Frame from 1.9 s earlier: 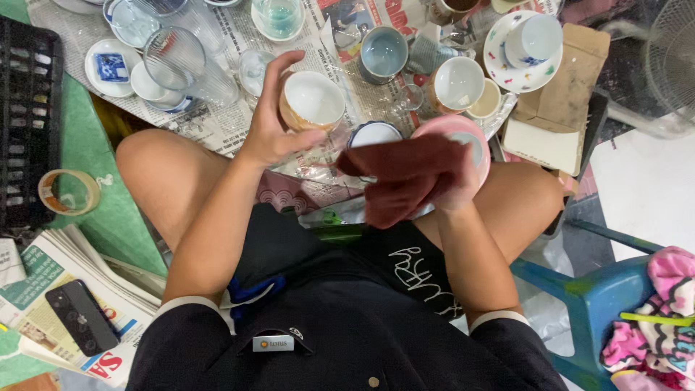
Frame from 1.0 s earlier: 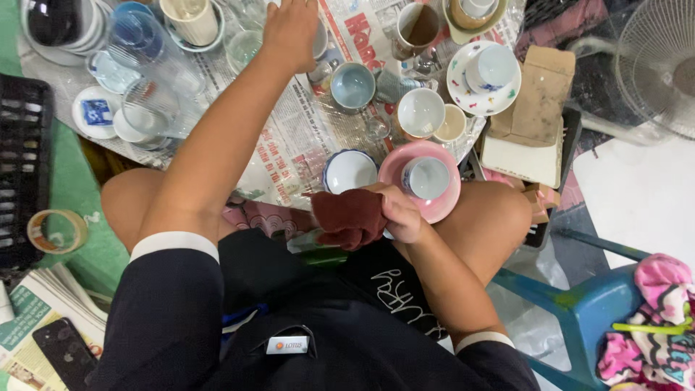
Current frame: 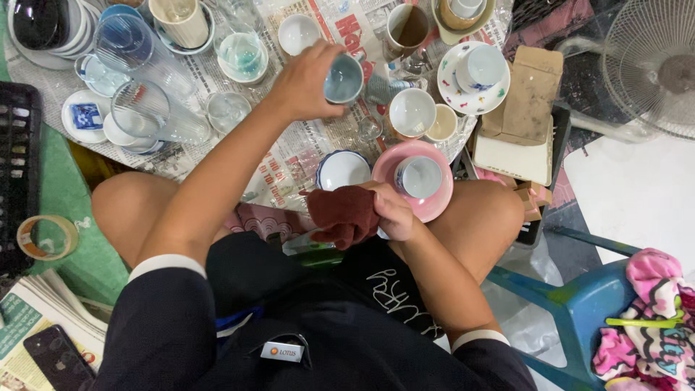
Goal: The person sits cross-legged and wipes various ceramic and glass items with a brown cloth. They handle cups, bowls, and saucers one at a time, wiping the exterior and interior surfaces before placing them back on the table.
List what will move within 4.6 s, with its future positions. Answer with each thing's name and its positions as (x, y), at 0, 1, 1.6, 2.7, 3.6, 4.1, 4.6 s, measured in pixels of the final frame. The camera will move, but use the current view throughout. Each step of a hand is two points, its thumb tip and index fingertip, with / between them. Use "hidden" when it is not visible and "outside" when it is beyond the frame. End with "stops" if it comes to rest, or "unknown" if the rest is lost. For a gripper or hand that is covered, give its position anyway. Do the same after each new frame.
brown cloth: (343, 215) (318, 185) (355, 217) (352, 186) (278, 211) (273, 211) (290, 211)
blue ceramic mug: (342, 79) (277, 175) (292, 201) (299, 192) hidden hidden hidden
left hand: (340, 108)/(342, 52) (263, 157)/(292, 145) (304, 216)/(297, 171) (279, 158)/(310, 165) (321, 224)/(320, 180) (332, 214)/(335, 176) (338, 229)/(333, 175)
right hand: (383, 201)/(353, 211) (307, 209)/(301, 193) (326, 239)/(322, 200) (308, 223)/(302, 189) (317, 188)/(311, 133) (290, 235)/(283, 176) (322, 192)/(322, 147)

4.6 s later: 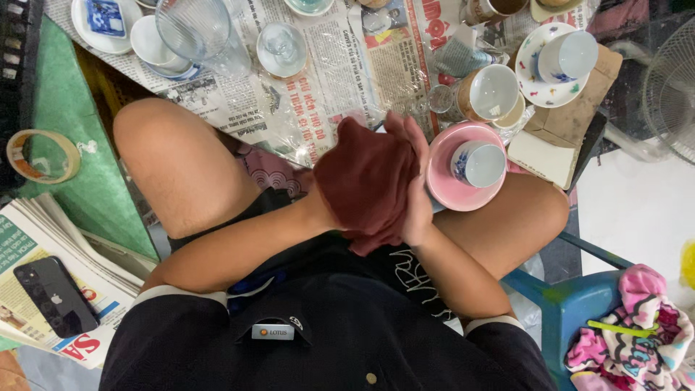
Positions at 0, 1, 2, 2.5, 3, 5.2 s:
brown cloth: (364, 182) (345, 141) (361, 162) (359, 163) (381, 174) (404, 180)
left hand: (393, 208)/(402, 150) (376, 179)/(381, 132) (370, 162)/(387, 117) (357, 149)/(379, 128) (403, 195)/(415, 164) (399, 1)/outside
right hand: (418, 171)/(411, 118) (385, 180)/(413, 119) (402, 182)/(404, 141) (347, 210)/(397, 166) (420, 182)/(422, 130) (408, 168)/(363, 148)

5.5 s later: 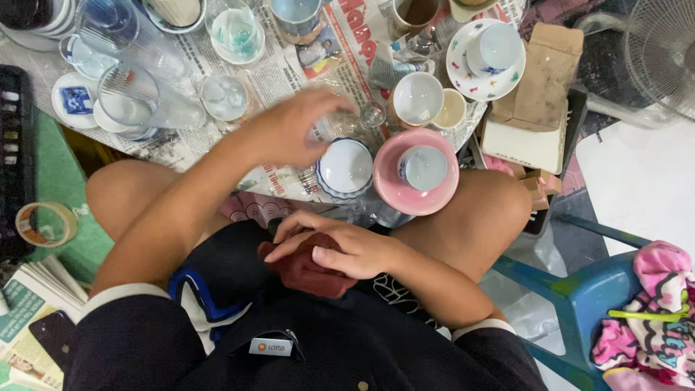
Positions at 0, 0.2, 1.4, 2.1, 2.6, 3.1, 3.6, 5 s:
brown cloth: (309, 266) (309, 268) (354, 251) (337, 230) (295, 180) (322, 190) (333, 222) (347, 201)
orange patterned teacup: (417, 100) (417, 100) (424, 99) (240, 116) (293, 161) (303, 186) (305, 190) (287, 191)
left hand: (323, 146)/(347, 111) (334, 194)/(352, 136) (423, 130)/(437, 59) (195, 115)/(261, 90) (275, 157)/(309, 149) (286, 178)/(309, 162) (310, 213)/(306, 158) (283, 221)/(286, 159)
right hand: (316, 252)/(277, 259) (315, 255)/(278, 264) (377, 223)/(320, 258) (328, 182)/(322, 176) (309, 197)/(302, 170) (312, 199)/(308, 190) (324, 182)/(314, 190) (354, 164)/(340, 165)

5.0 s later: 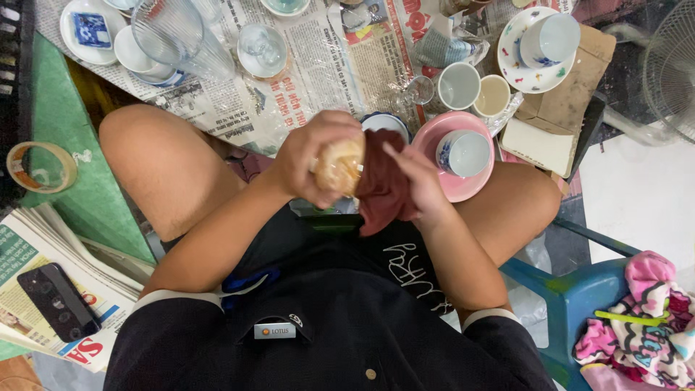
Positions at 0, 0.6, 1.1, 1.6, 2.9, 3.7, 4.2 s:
brown cloth: (382, 182) (365, 148) (359, 206) (381, 186) (350, 171) (383, 152) (355, 186)
orange patterned teacup: (339, 165) (341, 152) (349, 163) (349, 171) hidden (377, 166) (342, 113)
left hand: (340, 196)/(351, 130) (329, 124)/(362, 124) (359, 183)/(360, 132) (353, 208)/(358, 141) (365, 165)/(384, 143) (391, 189)/(378, 126) (356, 139)/(352, 72)
right hand: (397, 145)/(379, 144) (359, 178)/(358, 163) (364, 178)/(354, 172) (384, 160)/(368, 150) (343, 211)/(341, 184) (389, 145)/(372, 127) (369, 156)/(357, 177)

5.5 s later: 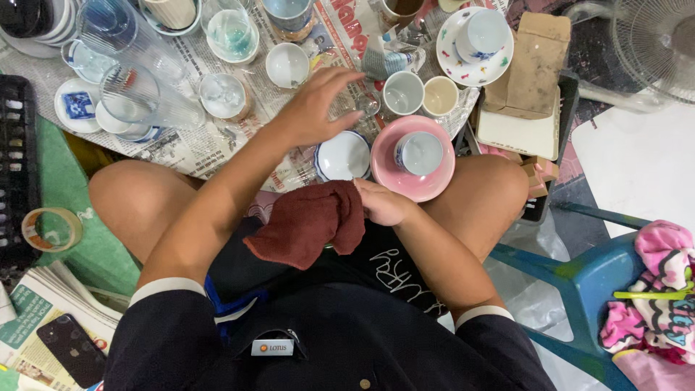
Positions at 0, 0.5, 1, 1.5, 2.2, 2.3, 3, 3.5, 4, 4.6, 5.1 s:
brown cloth: (309, 223) (312, 208) (382, 110) (310, 155) (322, 159) (323, 150) (378, 120) (305, 154) (307, 184) (428, 225) (498, 303)
small clear footed glass: (361, 106) (348, 94) (279, 136) (286, 172) (286, 175) (291, 161) (301, 164) (280, 157) (282, 166) (407, 196) (468, 253)
left hand: (354, 117)/(356, 73) (353, 108)/(349, 70) (272, 141)/(265, 102) (299, 194)/(285, 149) (294, 158)/(283, 145) (291, 147)/(289, 142) (262, 128)/(272, 142) (286, 149)/(279, 144) (293, 162)/(288, 154) (418, 191)/(412, 177) (499, 220)/(483, 240)
right hand: (350, 188)/(328, 189) (362, 170)/(339, 171) (410, 147)/(383, 118) (309, 210)/(318, 152) (327, 170)/(324, 152) (332, 164)/(333, 148) (372, 157)/(364, 109) (310, 184)/(319, 145) (295, 202)/(308, 162) (447, 229)/(433, 192) (489, 303)/(504, 286)

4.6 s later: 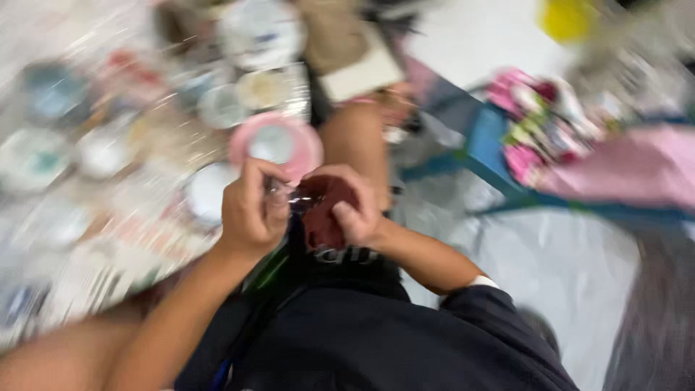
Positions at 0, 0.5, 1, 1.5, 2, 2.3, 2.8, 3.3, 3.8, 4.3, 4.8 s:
brown cloth: (324, 212) (416, 238) (259, 171) outside outside outside (104, 291) (192, 197) (156, 215) (163, 224) (175, 197)
small clear footed glass: (289, 199) (382, 209) (190, 208) outside outside outside outside (171, 186) (142, 265) (165, 244) (146, 256)
left hand: (285, 193)/(282, 180) (379, 170)/(380, 192) (161, 206)/(171, 192) outside outside outside outside (64, 174)/(115, 118) (108, 241)/(114, 226) (118, 215)/(145, 212) (169, 251)/(124, 244)
right hand: (338, 207)/(313, 179) (410, 242)/(412, 221) (276, 160)/(249, 147) outside outside outside (97, 282)/(43, 233) (192, 176)/(206, 140) (174, 248)/(155, 224) (181, 246)/(172, 224) (181, 193)/(167, 175)

